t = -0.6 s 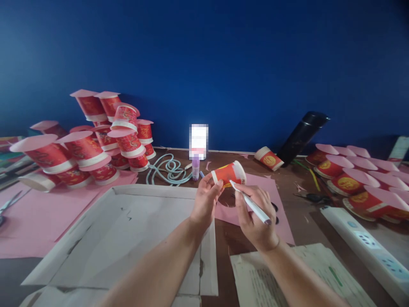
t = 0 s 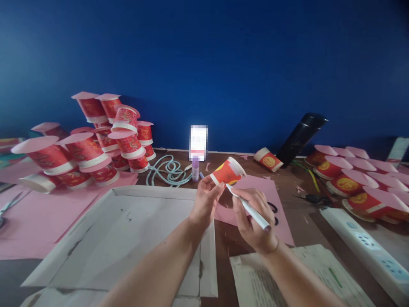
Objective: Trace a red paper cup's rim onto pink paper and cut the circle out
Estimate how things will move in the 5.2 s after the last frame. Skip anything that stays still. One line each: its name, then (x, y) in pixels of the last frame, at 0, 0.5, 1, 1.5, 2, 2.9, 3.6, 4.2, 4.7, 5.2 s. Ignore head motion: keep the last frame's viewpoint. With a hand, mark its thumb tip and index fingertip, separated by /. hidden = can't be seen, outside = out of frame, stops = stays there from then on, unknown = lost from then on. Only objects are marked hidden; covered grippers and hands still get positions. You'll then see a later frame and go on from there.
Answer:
red paper cup with gold emblem: (228, 173) (229, 173) (229, 174) (229, 173) (229, 174) (233, 178) (230, 180) (230, 181) (229, 174) (221, 179)
white marker pen: (249, 208) (249, 205) (248, 203) (247, 204) (247, 203) (264, 189) (257, 193) (256, 192) (256, 192) (248, 194)
left hand: (224, 183)/(216, 175) (223, 184)/(216, 176) (224, 184)/(216, 176) (224, 184)/(217, 176) (225, 184)/(216, 176) (227, 186)/(219, 176) (217, 179)/(217, 173) (219, 180)/(217, 170) (231, 188)/(221, 171) (228, 187)/(217, 175)
right hand: (236, 200)/(232, 192) (238, 198)/(234, 189) (237, 197)/(233, 188) (235, 197)/(232, 190) (236, 197)/(233, 189) (253, 182)/(256, 172) (247, 184)/(247, 177) unknown

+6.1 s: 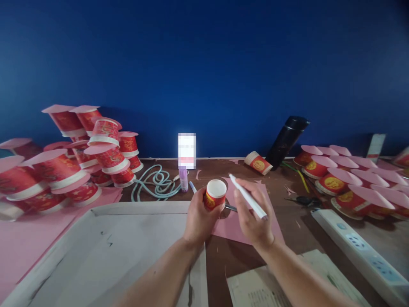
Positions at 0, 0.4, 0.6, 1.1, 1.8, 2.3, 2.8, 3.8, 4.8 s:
red paper cup with gold emblem: (215, 194) (209, 189) (206, 189) (211, 191) (211, 192) (210, 191) (210, 192) (223, 199) (215, 193)
white marker pen: (248, 197) (260, 189) (259, 188) (279, 200) (282, 209) (274, 219) (280, 213) (246, 215) (250, 203)
black-handled scissors: (234, 209) (234, 209) (234, 209) (234, 209) (234, 209) (250, 213) (264, 209) (286, 220) (286, 220)
pink paper sheet with round cutouts: (234, 217) (234, 217) (234, 217) (234, 217) (234, 217) (234, 217) (234, 217) (239, 206) (238, 215)
left hand: (221, 204)/(209, 189) (216, 197)/(203, 185) (214, 196)/(201, 184) (218, 198)/(206, 186) (219, 199)/(206, 187) (217, 198)/(206, 185) (217, 199)/(205, 186) (229, 210)/(217, 188) (221, 202)/(208, 184)
right hand: (237, 191)/(236, 180) (249, 186)/(245, 180) (249, 182)/(246, 176) (272, 199)/(270, 187) (288, 218)/(273, 198) (267, 218)/(259, 205) (275, 218)/(270, 209) (239, 222)/(236, 206) (240, 204)/(236, 189)

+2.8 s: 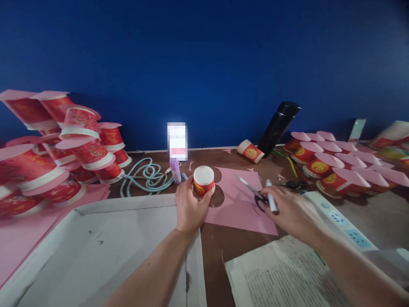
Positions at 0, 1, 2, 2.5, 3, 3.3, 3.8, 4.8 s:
red paper cup with gold emblem: (204, 182) (216, 188) (208, 183) (203, 168) (218, 172) (222, 178) (205, 173) (201, 184)
white marker pen: (271, 198) (239, 202) (243, 190) (253, 186) (258, 181) stops
black-handled scissors: (257, 195) (279, 205) stops
left hand: (210, 188)/(198, 177) (222, 198)/(210, 178) (214, 191)/(201, 174) (212, 175)/(201, 167) (224, 180)/(215, 170) (227, 187)/(218, 175) (212, 179)/(201, 170) (209, 195)/(193, 176)
right hand: (267, 203)/(261, 194) (232, 209)/(230, 194) (234, 191)/(229, 178) (243, 184)/(239, 177) (250, 179)/(244, 173) (249, 181)/(243, 176) (251, 181)/(246, 173) (249, 181)/(245, 178)

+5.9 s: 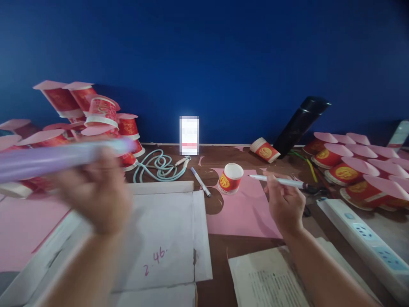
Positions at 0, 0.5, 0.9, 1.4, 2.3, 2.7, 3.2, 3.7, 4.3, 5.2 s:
red paper cup with gold emblem: (231, 178) (231, 178) (231, 178) (231, 178) (240, 201) (237, 213) (237, 214) (240, 215) (241, 217) (245, 218)
white marker pen: (279, 181) (275, 183) (272, 183) (277, 179) (284, 179) (279, 182) (279, 183) (276, 188) (278, 189) (280, 211)
purple glue bottle: (158, 161) (121, 157) (143, 162) stops
right hand: (270, 177)/(263, 176) (266, 179)/(262, 176) (264, 180)/(260, 177) (270, 177)/(264, 172) (277, 175)/(269, 170) (271, 179)/(264, 174) (268, 182)/(264, 184) (264, 186)/(266, 194) (267, 188)/(268, 194) (270, 217)/(264, 221)

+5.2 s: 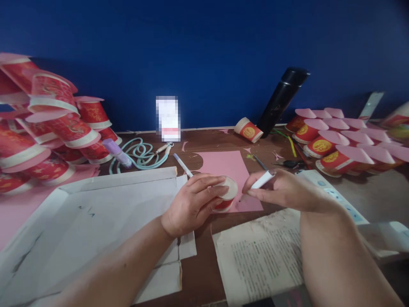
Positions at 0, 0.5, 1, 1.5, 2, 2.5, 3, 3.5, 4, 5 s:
white marker pen: (258, 183) (259, 197) (256, 201) (257, 194) (249, 174) (246, 167) (234, 163) (224, 163) (210, 164) (201, 164)
right hand: (248, 191)/(244, 195) (249, 208)/(239, 205) (247, 214)/(235, 211) (248, 202)/(240, 202) (238, 181)/(241, 188) (234, 173)/(235, 181) (223, 171)/(228, 178) (215, 172)/(222, 176) (208, 178)/(217, 180) (203, 197)/(205, 190)

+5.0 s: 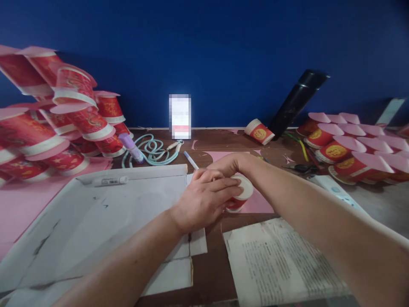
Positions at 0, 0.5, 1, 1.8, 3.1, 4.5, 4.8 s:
red paper cup with gold emblem: (240, 194) (240, 193) (240, 193) (240, 193) (239, 178) (251, 138) (258, 139)
white marker pen: (213, 163) (208, 163) (336, 213) (254, 235) (268, 171) (265, 159) (279, 161)
left hand: (230, 199)/(244, 191) (231, 200)/(243, 190) (231, 201)/(244, 191) (230, 201)/(243, 192) (208, 174)/(217, 168) (224, 197)/(228, 193) (203, 177)/(210, 169)
right hand: (214, 196)/(215, 189) (211, 184)/(214, 182) (300, 208)/(290, 197) (246, 233)/(233, 222) (255, 171)/(259, 159) (249, 161)/(254, 143) (267, 159)/(263, 151)

